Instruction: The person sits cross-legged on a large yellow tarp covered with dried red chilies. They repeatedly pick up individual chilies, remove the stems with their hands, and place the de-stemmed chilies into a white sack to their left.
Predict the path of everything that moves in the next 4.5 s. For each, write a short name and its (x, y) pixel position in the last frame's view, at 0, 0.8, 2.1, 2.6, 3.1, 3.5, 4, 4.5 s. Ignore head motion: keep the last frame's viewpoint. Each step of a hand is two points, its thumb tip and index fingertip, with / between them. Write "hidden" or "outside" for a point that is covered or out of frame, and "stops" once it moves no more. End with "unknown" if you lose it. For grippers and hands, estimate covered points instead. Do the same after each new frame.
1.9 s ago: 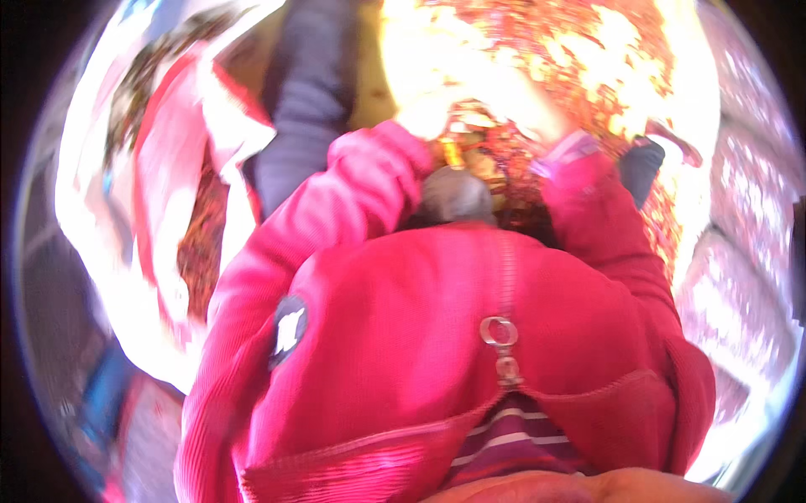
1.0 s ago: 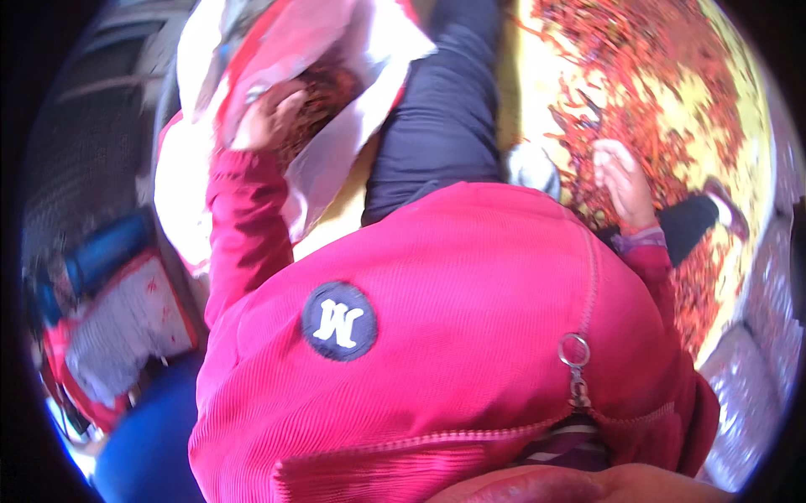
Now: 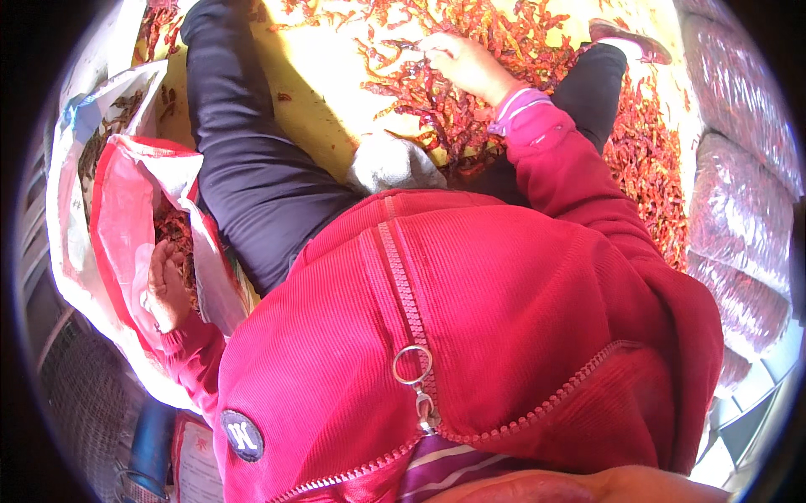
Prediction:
left hand: (165, 261)/(159, 248) (169, 253)/(168, 239) (371, 121)/(381, 128) (370, 119)/(379, 128) (375, 119)/(386, 126) (377, 121)/(388, 127) (378, 121)/(386, 127) (409, 106)/(416, 110)
right hand: (435, 55)/(429, 46) (464, 102)/(464, 97) (411, 81)/(406, 60) (470, 100)/(461, 88) (500, 52)/(494, 51) (487, 28)/(472, 20) (497, 25)/(494, 20) (422, 112)/(419, 103)

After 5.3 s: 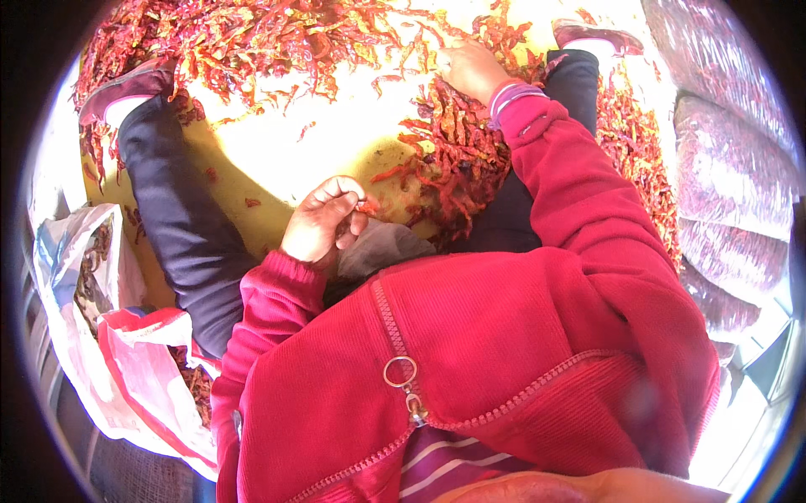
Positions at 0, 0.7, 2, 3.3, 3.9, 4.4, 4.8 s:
handful of dried red chilies: (360, 207) (340, 182) (335, 215) (338, 217) (343, 218) (346, 219) (340, 212)
left hand: (352, 189)/(362, 193) (342, 171)/(351, 184) (337, 183)/(348, 202) (334, 181)/(352, 190) (340, 198)/(352, 194) (348, 194)/(359, 197) (361, 195)/(371, 193)
right hand: (445, 61)/(447, 60) (358, 177)/(358, 169) (371, 57)/(376, 43) (370, 133)/(357, 113) (219, 143)/(204, 129) (304, 126)/(290, 113) (456, 108)/(454, 101)

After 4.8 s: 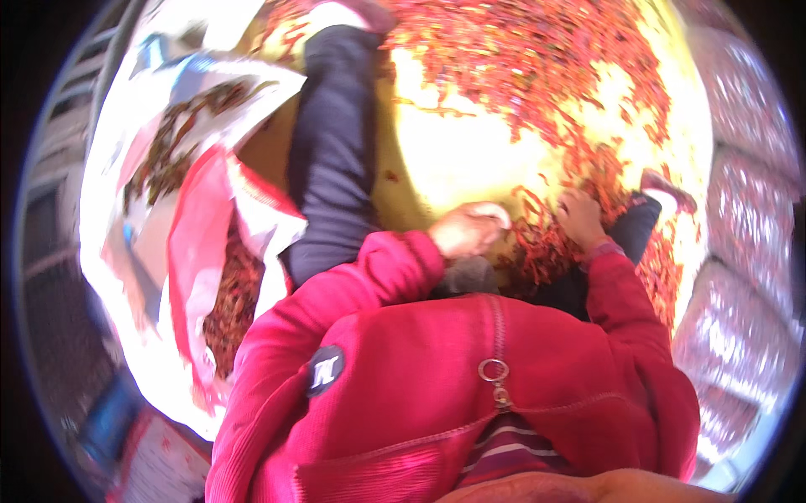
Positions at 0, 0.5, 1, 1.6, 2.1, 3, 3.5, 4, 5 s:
handful of dried red chilies: (479, 229) (475, 220) (471, 211) (480, 203) (473, 213) (486, 223) (474, 225) (482, 218) (470, 225)
yellow-green dried chili: hidden hidden hidden hidden hidden (556, 84) (579, 122) hidden hidden
left hand: (500, 226)/(509, 229) (500, 222)/(506, 226) (479, 199)/(492, 197) (483, 190)/(487, 200) (484, 197)/(494, 200) (489, 217)/(500, 216) (492, 212)/(500, 212) (490, 211)/(494, 211) (487, 210)/(491, 214)
right hand: (563, 205)/(562, 199) (491, 56)/(492, 50) (512, 130)/(510, 128) (497, 180)/(493, 177) (494, 190)/(491, 186) (553, 88)/(550, 86) (573, 130)/(570, 119) (365, 77)/(355, 56) (539, 192)/(540, 181)

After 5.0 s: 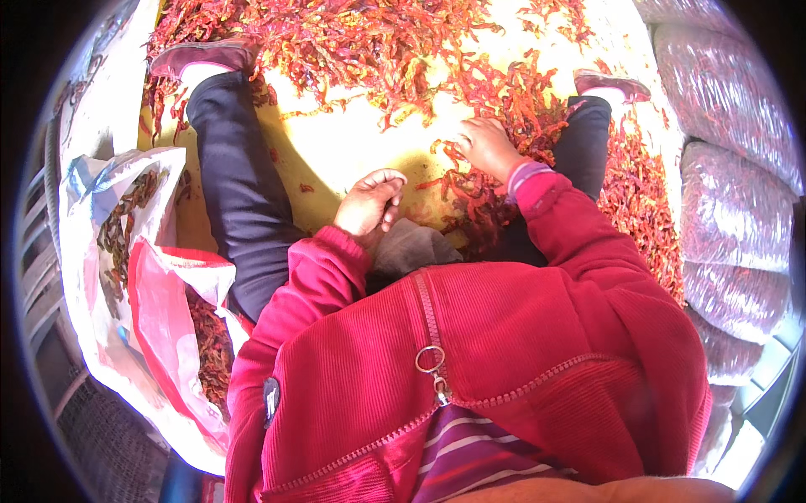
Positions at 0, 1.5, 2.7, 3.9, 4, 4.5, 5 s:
left hand: (399, 181)/(406, 184) (415, 189)/(424, 188) (408, 194)/(415, 193) (409, 189)/(412, 195) (410, 189)/(413, 195) (408, 191)/(410, 199) (404, 180)/(410, 188)
right hand: (461, 138)/(458, 127) (454, 134)/(452, 136) (405, 113)/(400, 90) (470, 158)/(466, 150) (471, 154)/(466, 147) (425, 60)/(417, 45) (442, 89)/(443, 90)

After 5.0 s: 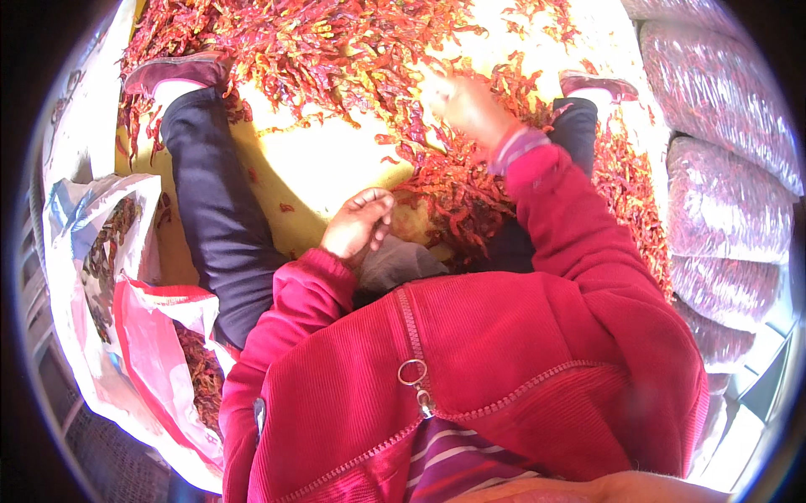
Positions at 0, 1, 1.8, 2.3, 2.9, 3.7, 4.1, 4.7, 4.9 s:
handful of dried red chilies: (382, 219) (367, 212) (375, 207) (383, 203) (386, 215) (384, 228) (385, 229) (375, 217) (375, 216)
left hand: (387, 196)/(394, 204) (370, 184)/(380, 185) (377, 186)/(387, 182) (381, 185)/(390, 189) (377, 185)/(385, 197) (391, 195)/(402, 204) (394, 198)/(407, 200) (380, 184)/(392, 180) (381, 185)/(388, 194)
right hand: (427, 99)/(427, 99) (434, 85)/(435, 77) (444, 109)/(448, 107) (411, 193)/(410, 186) (415, 130)/(415, 129) (401, 158)/(396, 150) (399, 102)/(401, 95) (409, 188)/(405, 187) (409, 167)/(404, 159)

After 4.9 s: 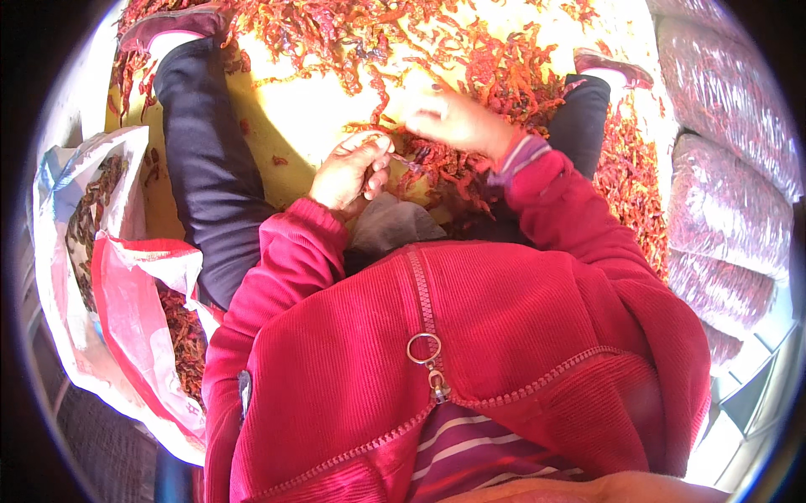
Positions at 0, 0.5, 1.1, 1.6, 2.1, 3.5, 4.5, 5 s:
handful of dried red chilies: (373, 171) (372, 176) (377, 167) (384, 171) (389, 174) (379, 179) (358, 156) (343, 150)
greenish dried chili: hidden hidden hidden hidden hidden (383, 12) (367, 112) (79, 158)
left hand: (382, 138)/(388, 148) (380, 135)/(381, 151) (378, 135)/(383, 143) (386, 141)/(392, 149) (392, 146)/(398, 155) (391, 164)/(401, 166) (350, 113)/(359, 114) (331, 118)/(337, 120)
right hand: (412, 122)/(407, 115) (422, 81)/(420, 73) (380, 55)/(389, 58) (401, 73)/(410, 77) (434, 101)/(438, 93) (377, 21)/(387, 19) (364, 127)/(350, 117) (113, 166)/(94, 153)

